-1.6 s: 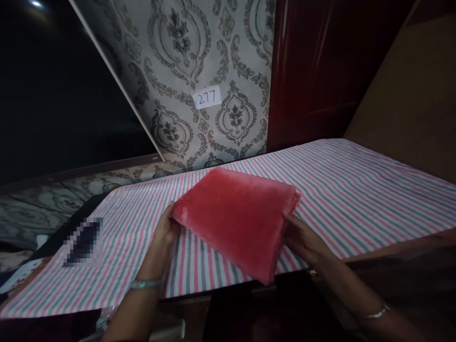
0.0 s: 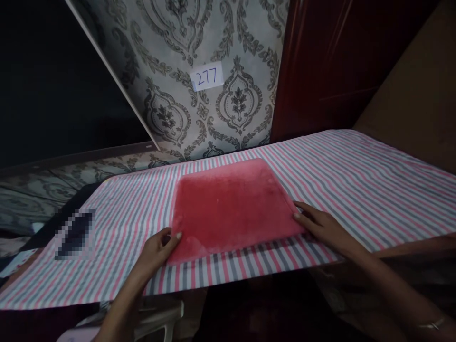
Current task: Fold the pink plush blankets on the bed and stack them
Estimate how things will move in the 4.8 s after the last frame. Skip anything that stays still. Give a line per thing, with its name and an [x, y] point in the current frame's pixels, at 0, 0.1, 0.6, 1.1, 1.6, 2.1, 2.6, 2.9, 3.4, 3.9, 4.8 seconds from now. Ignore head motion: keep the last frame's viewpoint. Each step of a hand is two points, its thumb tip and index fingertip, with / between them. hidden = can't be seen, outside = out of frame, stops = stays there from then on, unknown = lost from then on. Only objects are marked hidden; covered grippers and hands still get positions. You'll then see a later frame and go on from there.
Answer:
folded pink plush blanket: [232, 207] [231, 207] [231, 208] [229, 209] [232, 202] [228, 200] [228, 200] [229, 202] [224, 201] stops
left hand: [182, 234]/[179, 239] [182, 236]/[179, 240] [174, 222]/[176, 214] [185, 178]/[183, 172] [187, 175]/[186, 170] [185, 193]/[178, 181] [187, 209]/[176, 196] [183, 211]/[174, 199] [246, 252]/[248, 227] [238, 251]/[247, 228] [227, 256]/[226, 229]
right hand: [292, 212]/[288, 204] [292, 218]/[290, 207] [294, 200]/[286, 193] [255, 165]/[255, 158] [253, 162]/[254, 156] [262, 181]/[262, 168] [275, 193]/[274, 177] [280, 195]/[280, 181] [223, 216]/[208, 210] [223, 174]/[216, 167] [187, 217]/[173, 212]

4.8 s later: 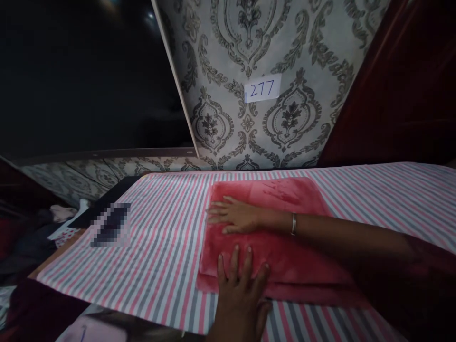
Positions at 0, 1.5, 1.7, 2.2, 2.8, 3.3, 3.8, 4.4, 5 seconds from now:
left hand: [262, 298]/[267, 265] [352, 319]/[347, 270] [348, 317]/[347, 273] [362, 321]/[358, 282] [288, 229]/[294, 214] [262, 187]/[263, 182] [248, 199]/[250, 187] [243, 219]/[249, 202] [228, 191]/[229, 184]
right hand: [221, 235]/[206, 224] [279, 204]/[267, 190] [275, 185]/[269, 179] [290, 184]/[282, 172] [274, 287]/[250, 258] [276, 287]/[251, 257] [272, 297]/[245, 260] [244, 307]/[219, 280] [227, 278]/[209, 256]

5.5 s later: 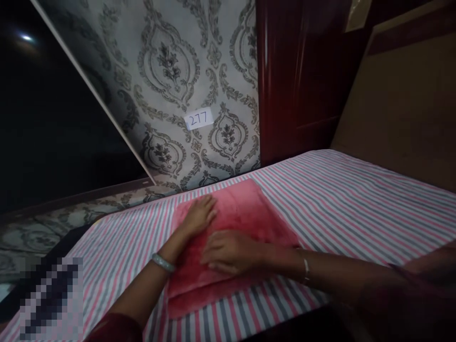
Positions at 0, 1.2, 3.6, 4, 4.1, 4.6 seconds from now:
left hand: [215, 211]/[216, 200] [273, 253]/[286, 240] [184, 224]/[167, 211] [185, 223]/[173, 216] [185, 224]/[172, 218] [210, 234]/[199, 217]
right hand: [207, 262]/[201, 262] [239, 180]/[236, 178] [266, 207]/[264, 192] [268, 208]/[268, 195] [269, 207]/[268, 195] [244, 235]/[235, 216]

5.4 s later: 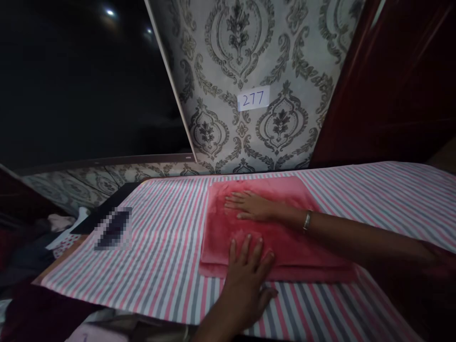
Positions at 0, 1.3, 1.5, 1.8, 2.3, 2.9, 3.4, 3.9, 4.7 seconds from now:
left hand: [270, 289]/[275, 254] [242, 276]/[245, 249] [240, 273]/[244, 248] [236, 270]/[242, 244] [303, 290]/[306, 251] [295, 284]/[304, 251] [295, 278]/[300, 252] unknown
right hand: [236, 219]/[224, 206] [213, 193]/[211, 190] [212, 190]/[211, 184] [235, 213]/[225, 199] [261, 210]/[250, 197] [284, 175]/[282, 166] [299, 211]/[296, 194] [324, 226]/[324, 213] [331, 238]/[327, 213]

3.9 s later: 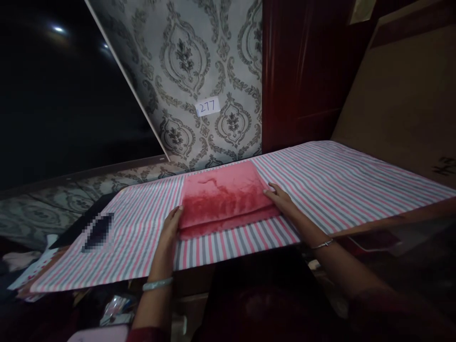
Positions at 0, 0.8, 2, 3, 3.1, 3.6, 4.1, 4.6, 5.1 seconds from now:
folded pink plush blanket: [224, 197] [225, 197] [225, 197] [225, 197] [224, 196] [227, 186] [230, 202] [230, 183] [230, 193]
right hand: [263, 190]/[267, 183] [265, 195]/[266, 182] [266, 195]/[266, 182] [260, 188]/[266, 178] [260, 185]/[264, 175] [259, 162]/[255, 151] [263, 172]/[260, 170] [265, 162]/[262, 153] [267, 184]/[260, 174]

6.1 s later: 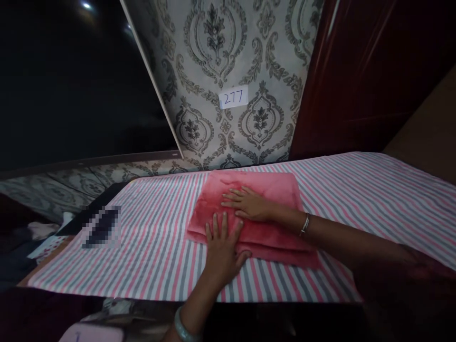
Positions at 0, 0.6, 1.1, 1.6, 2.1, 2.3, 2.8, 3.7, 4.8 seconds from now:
folded pink plush blanket: [252, 215] [252, 215] [252, 215] [252, 215] [252, 215] [252, 215] [252, 215] [249, 208] [258, 229]
left hand: [245, 247]/[240, 220] [227, 234]/[219, 214] [225, 236]/[218, 217] [229, 187]/[224, 176] [225, 185]/[219, 176] [224, 184]/[217, 175] [219, 185]/[214, 177] [204, 241]/[207, 215] [205, 172]/[205, 172]
right hand: [235, 210]/[222, 200] [211, 203]/[201, 198] [241, 177]/[241, 170] [259, 195]/[262, 180] [260, 195]/[263, 181] [260, 195]/[263, 180] [265, 199]/[264, 185] [304, 259]/[293, 230] [312, 165]/[306, 177]

